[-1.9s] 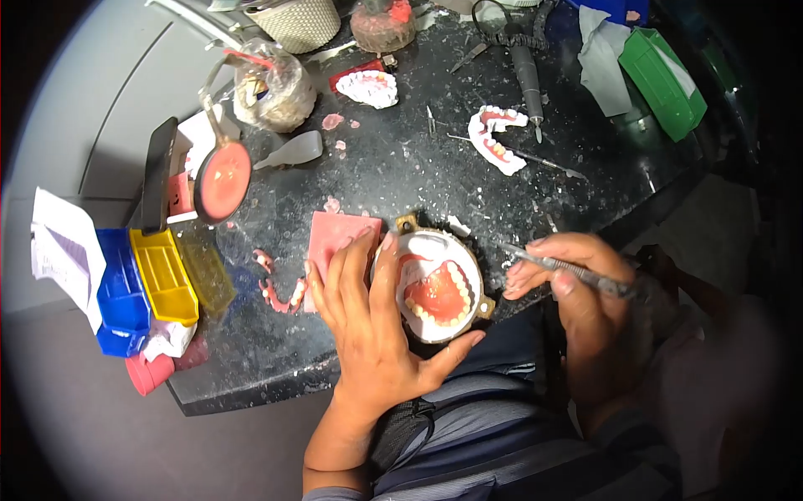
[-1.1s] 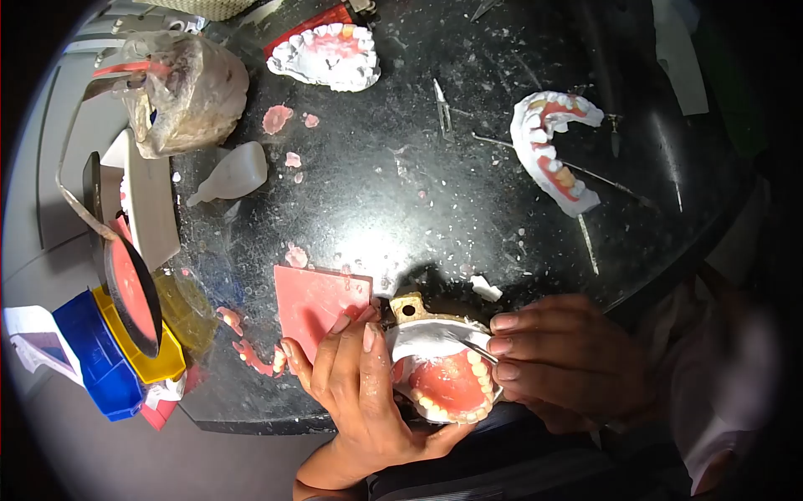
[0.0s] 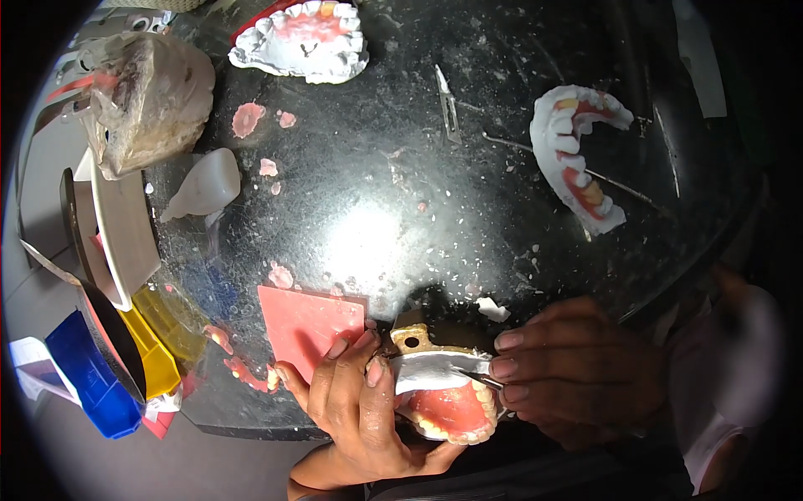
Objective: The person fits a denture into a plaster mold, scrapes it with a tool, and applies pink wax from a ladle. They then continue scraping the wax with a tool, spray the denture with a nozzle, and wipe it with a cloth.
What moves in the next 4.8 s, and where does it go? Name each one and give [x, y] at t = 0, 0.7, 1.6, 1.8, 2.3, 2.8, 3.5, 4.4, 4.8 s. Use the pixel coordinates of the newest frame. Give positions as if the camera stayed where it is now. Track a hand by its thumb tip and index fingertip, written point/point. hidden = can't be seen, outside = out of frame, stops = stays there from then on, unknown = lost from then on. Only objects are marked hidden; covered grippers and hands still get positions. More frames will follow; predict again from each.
metal scalpel: [487, 381] [489, 371] [497, 379] [478, 386] [486, 382] [483, 365] [493, 367] [480, 377] [487, 371]
right hand: [510, 408]/[503, 392] [510, 409]/[506, 390] [520, 421]/[519, 394] [510, 430]/[505, 404] [515, 415]/[513, 394] [511, 408]/[509, 391] [516, 401]/[508, 383] [502, 419]/[496, 394] [510, 409]/[505, 381]

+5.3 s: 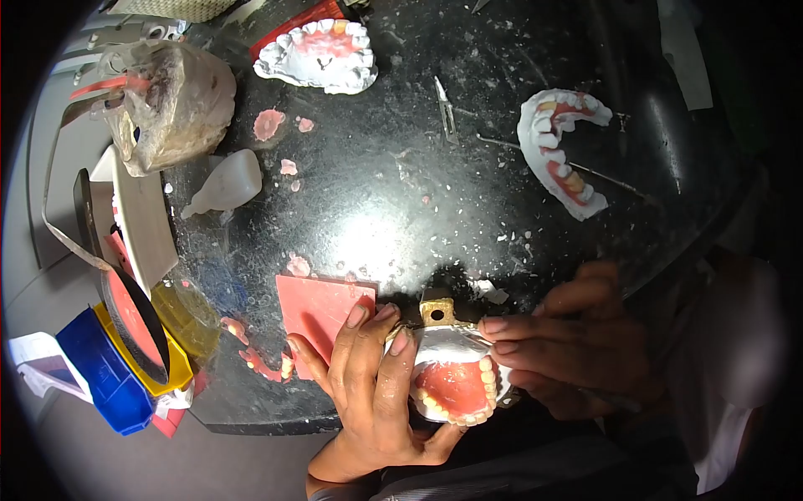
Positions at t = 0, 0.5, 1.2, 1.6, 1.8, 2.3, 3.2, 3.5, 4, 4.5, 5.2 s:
brass flask with plaster and wax denture: [453, 372] [457, 372] [459, 367] [462, 391] [444, 393] [450, 377] [437, 391] [449, 384] [440, 378] [464, 374] [453, 381]
metal scalpel: [483, 341] [490, 344] [535, 348] [558, 432] [523, 463] [508, 478] [479, 485] [491, 484] [493, 477] [648, 344] [639, 363]
left hand: [476, 409]/[406, 324] [478, 410]/[402, 322] [478, 407]/[394, 320] [492, 407]/[390, 366] [481, 406]/[392, 374] [472, 403]/[393, 372] [468, 424]/[391, 379] [462, 407]/[394, 388] [472, 415]/[394, 379] [491, 415]/[382, 376] [471, 409]/[364, 361]
right hand: [506, 383]/[504, 351] [512, 381]/[508, 359] [547, 378]/[542, 350] [516, 415]/[519, 386] [462, 416]/[459, 416] [433, 431]/[436, 415] [403, 440]/[403, 427] [418, 442]/[414, 419] [436, 426]/[430, 403] [624, 319]/[615, 289] [616, 378]/[621, 336]

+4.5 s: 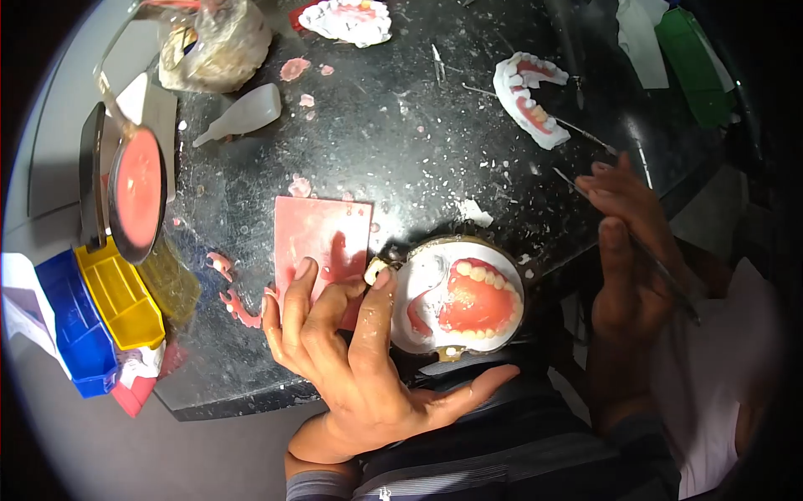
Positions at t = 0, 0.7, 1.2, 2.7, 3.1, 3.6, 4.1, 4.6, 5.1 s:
brass flask with plaster and wax denture: [457, 297] [447, 296] [438, 285] stops
metal scalpel: [630, 240] [626, 263] [574, 268] [571, 298] [566, 297] [574, 298] [584, 303] [570, 297] [576, 276]
left hand: [484, 363]/[377, 278] [463, 351]/[363, 245] [450, 354]/[373, 252] [450, 355]/[375, 267] stops
right hand: [602, 220]/[588, 195] [608, 283]/[603, 237] [555, 275]/[538, 264] [541, 287]/[522, 278] [536, 288]/[518, 280] [537, 285]/[521, 275] [544, 294]/[533, 282] [530, 282]/[509, 282] [539, 274]/[522, 269]

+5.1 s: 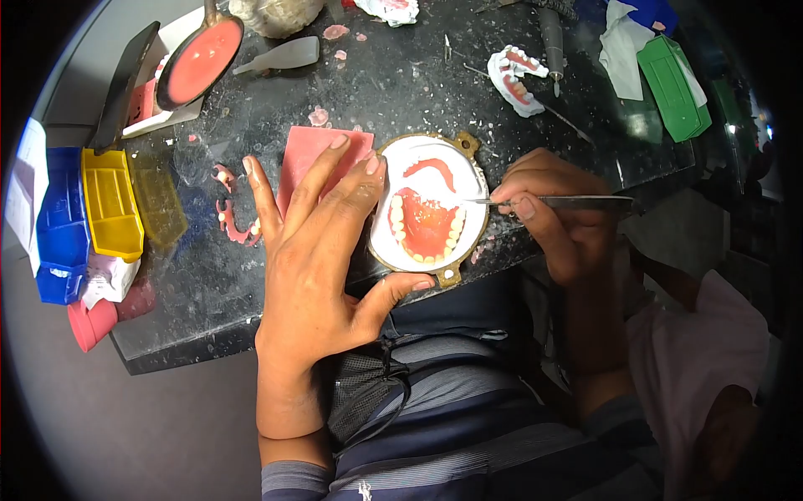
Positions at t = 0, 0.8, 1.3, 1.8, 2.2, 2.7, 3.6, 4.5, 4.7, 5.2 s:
metal scalpel: [550, 202] [549, 208] [543, 213] [537, 211] [559, 202] [558, 194] [570, 194] [542, 193] [550, 217] [578, 221]
left hand: [431, 285]/[376, 173] [443, 284]/[368, 177] [442, 285]/[373, 176] [441, 288]/[373, 174] [442, 288]/[369, 172] [439, 287]/[368, 171] [443, 290]/[360, 152] [422, 256]/[366, 165] [419, 252]/[363, 159] [410, 252]/[362, 174]
right hand: [517, 200]/[502, 194] [513, 207]/[504, 193] [500, 214]/[496, 197] [491, 205]/[484, 196] [522, 206]/[511, 194] [532, 200]/[515, 197] [550, 198]/[531, 194] [524, 215]/[521, 187] [521, 230]/[516, 212] [548, 226]/[539, 205]

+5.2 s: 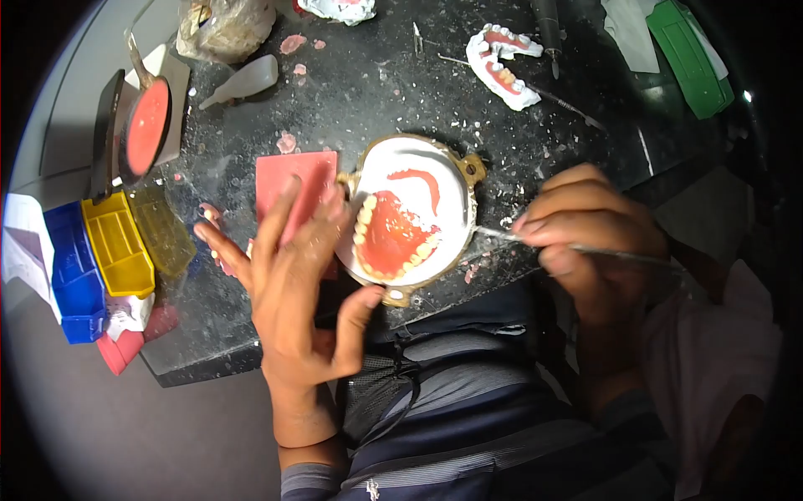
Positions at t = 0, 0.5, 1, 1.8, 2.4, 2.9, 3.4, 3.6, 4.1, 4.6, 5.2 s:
brass flask with plaster and wax denture: [406, 213] [395, 232] [392, 231] [400, 234] [407, 233] [395, 230] [395, 230] [395, 230] [395, 230] [400, 237] [401, 225]
metal scalpel: [577, 249] [504, 285] [469, 267] [491, 262] [502, 245] [585, 163] [601, 177] [606, 186] [612, 186] [598, 183] [617, 214]
left hand: [390, 283]/[331, 206] [445, 299]/[384, 213] [449, 305]/[376, 208] [446, 306]/[370, 216] [443, 305]/[369, 227] [408, 313]/[279, 199] [398, 313]/[237, 198] [398, 305]/[237, 200] [411, 313]/[247, 198] [383, 287]/[267, 217] [444, 287]/[335, 188]
right hand: [540, 256]/[529, 232] [458, 256]/[460, 221] [433, 273]/[429, 224] [455, 260]/[443, 212] [458, 239]/[449, 204] [599, 181]/[572, 156] [602, 192]/[588, 155] [608, 192]/[594, 155] [603, 187]/[589, 145] [603, 180]/[597, 143] [636, 239]/[596, 156]

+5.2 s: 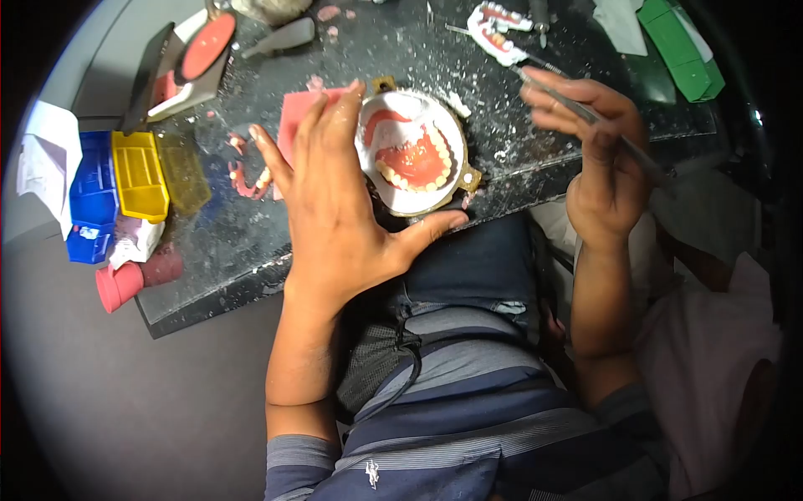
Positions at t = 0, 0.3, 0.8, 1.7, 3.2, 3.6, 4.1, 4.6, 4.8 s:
brass flask with plaster and wax denture: [409, 153] [400, 147] [260, 337] [281, 372] [302, 361] [266, 358] [656, 237] [689, 254] [688, 254]
metal scalpel: [590, 116] [532, 72] stops
metal air blow gun: hidden hidden hidden [628, 409] [290, 370] [554, 345] [623, 245] hidden hidden
left hand: [445, 210]/[359, 88] [438, 190]/[365, 96] [312, 360]/[197, 361] [300, 370]/[271, 399] [317, 365]/[288, 384] [296, 360]/[251, 385] [637, 302]/[694, 223] [677, 299]/[722, 238] [679, 301]/[723, 240]
right hand: [606, 126]/[567, 78] [652, 107]/[647, 110] [658, 164]/[655, 156] [595, 420]/[605, 379] [302, 380]/[298, 370] [536, 369]/[530, 328] [647, 227]/[636, 217] [646, 190]/[632, 174] [652, 197]/[637, 180]

